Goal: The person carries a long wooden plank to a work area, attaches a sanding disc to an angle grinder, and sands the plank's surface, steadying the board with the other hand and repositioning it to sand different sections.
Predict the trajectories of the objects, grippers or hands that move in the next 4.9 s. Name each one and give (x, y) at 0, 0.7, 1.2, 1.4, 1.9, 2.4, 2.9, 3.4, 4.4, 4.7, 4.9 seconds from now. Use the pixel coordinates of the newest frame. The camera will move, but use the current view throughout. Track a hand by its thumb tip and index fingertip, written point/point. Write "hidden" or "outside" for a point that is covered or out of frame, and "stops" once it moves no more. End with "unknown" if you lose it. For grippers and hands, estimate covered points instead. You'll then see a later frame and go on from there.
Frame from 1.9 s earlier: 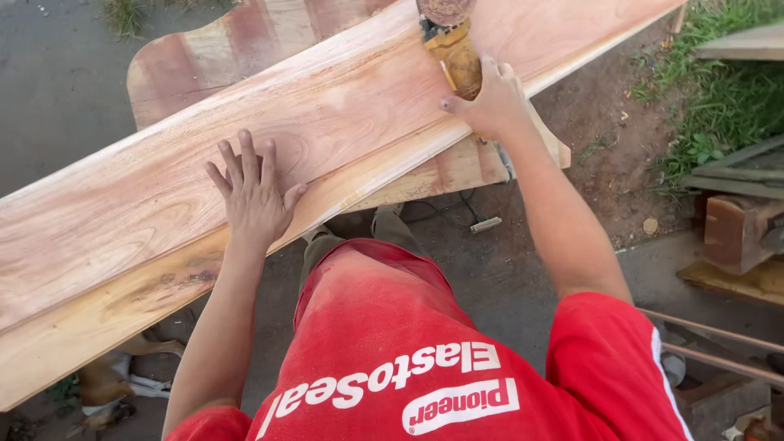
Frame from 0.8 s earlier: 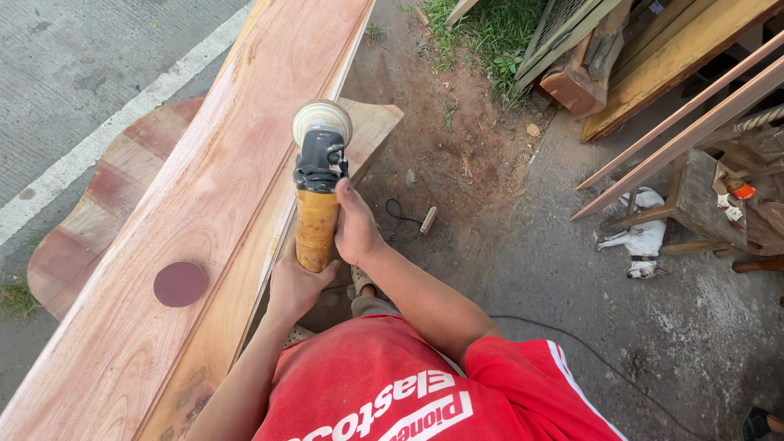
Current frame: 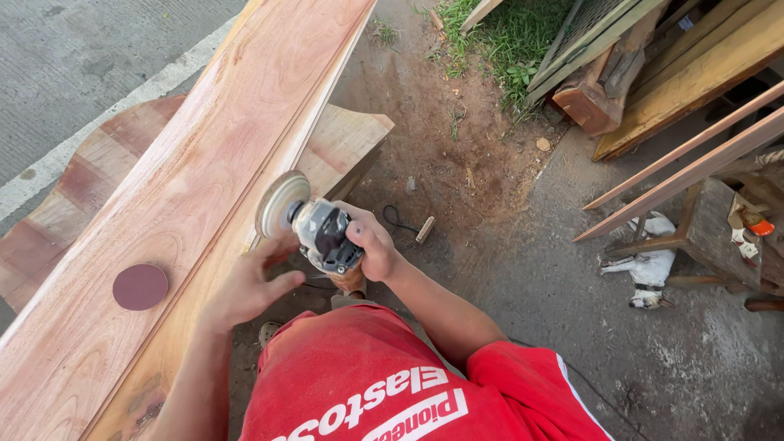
yellow angle grinder: (337, 249) (331, 326) (351, 327) (355, 322) (348, 325) (348, 311) (377, 270) (364, 267) (365, 264) (335, 262) (304, 275)
worn sanding disc with white backing: (282, 205) (273, 328) (297, 315) (299, 307) (287, 332) (293, 303) (327, 246) (303, 239) (208, 219) stops
maroon sanding disc with tan backing: (141, 287) (141, 287) (141, 287) (141, 287) (141, 287) (141, 287) (141, 287) (141, 287) (101, 319) (107, 306) (137, 287)
left hand: (304, 276)/(299, 230) (263, 356)/(305, 291) (303, 335)/(322, 304) (309, 325)/(322, 298) (288, 366)/(313, 330) (261, 272)/(311, 256) (246, 281)/(288, 200) (301, 297)/(282, 199) (198, 278)/(139, 265) (144, 288)/(134, 282) (173, 282)/(179, 263)
right hand: (352, 228)/(314, 218) (350, 320)/(315, 308) (369, 318)/(325, 306) (369, 313)/(326, 302) (361, 318)/(325, 306) (366, 303)/(328, 289) (418, 235)/(372, 227) (402, 220)/(358, 220) (410, 218)/(350, 244) (377, 208)/(312, 236) (330, 213)/(274, 242)

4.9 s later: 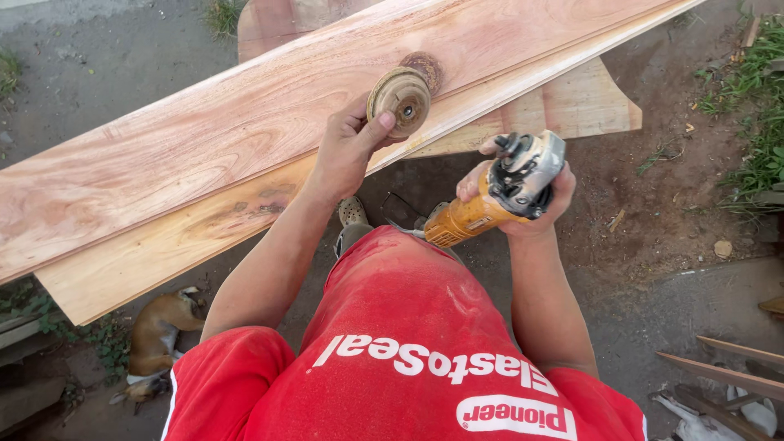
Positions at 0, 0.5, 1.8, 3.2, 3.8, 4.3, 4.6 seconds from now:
yellow angle grinder: (492, 200) (501, 207) (584, 245) (529, 216) (527, 217) (530, 221) (561, 204)
maroon sanding disc with tan backing: (399, 103) (499, 121) (576, 173) (557, 141) (545, 143) (518, 151) (558, 124)
left hand: (386, 116)/(396, 102) (464, 144)/(483, 113) (543, 195)/(585, 143) (535, 177)/(558, 122) (531, 178)/(555, 113) (550, 121)/outside (487, 112)/(475, 43)
right hand: (575, 166)/(493, 149) (574, 167)/(504, 142) (635, 222)/(553, 138) (588, 194)/(558, 152) (588, 192)/(553, 153) (601, 178)/(522, 124) (630, 159)/(559, 140)

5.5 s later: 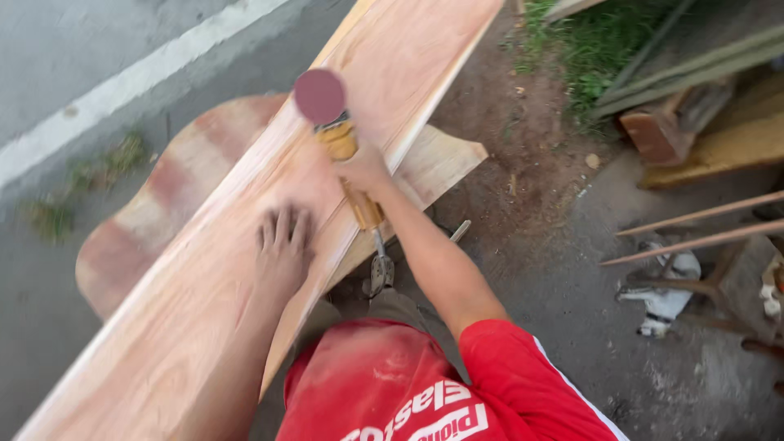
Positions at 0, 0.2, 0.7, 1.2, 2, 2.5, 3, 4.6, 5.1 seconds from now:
yellow angle grinder: (349, 165) (335, 145) (348, 148) (354, 169) stops
worn sanding disc with white backing: (289, 229) (295, 233) (289, 241) (428, 379) outside outside hidden hidden hidden
maroon sanding disc with tan backing: (320, 96) (299, 106) (317, 93) hidden hidden hidden hidden hidden hidden
left hand: (313, 254)/(304, 211) (304, 248)/(299, 218) (288, 243)/(282, 218) (394, 347)/(398, 327) outside outside outside unknown
right hand: (325, 160)/(327, 141) (323, 149)/(332, 127) (341, 164)/(369, 144) (464, 398)/(467, 400) outside outside outside outside unknown

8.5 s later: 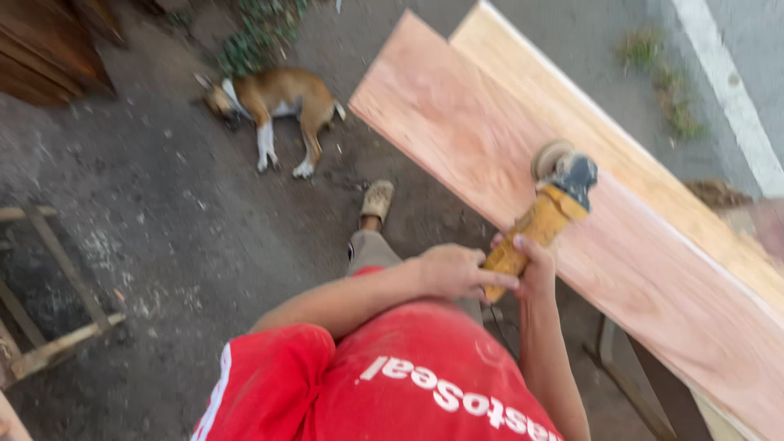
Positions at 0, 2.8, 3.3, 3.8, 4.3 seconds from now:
yellow angle grinder: (539, 227) (410, 199) (503, 292) (439, 245) (543, 336)
maroon sanding disc with tan backing: (554, 162) (422, 140) (536, 245) (471, 195) (574, 292)
long pinkish wooden plank: (588, 239) hidden hidden (489, 209) (473, 192)
right hand: (518, 241)/(516, 221) (391, 213)/(404, 210) (488, 293)/(490, 290) (420, 249)/(433, 247) (525, 333)/(526, 328)

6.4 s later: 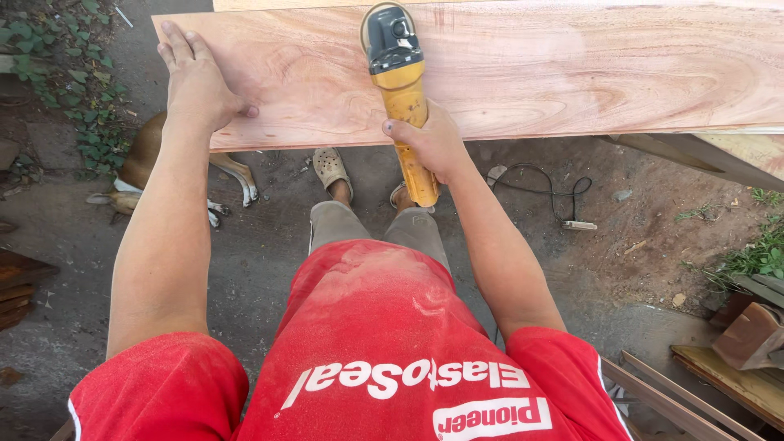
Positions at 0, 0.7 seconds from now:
yellow angle grinder: (405, 108) (544, 87)
maroon sanding disc with tan backing: (387, 29) (547, 10)
right hand: (398, 126)/(403, 115) (519, 93)/(522, 86)

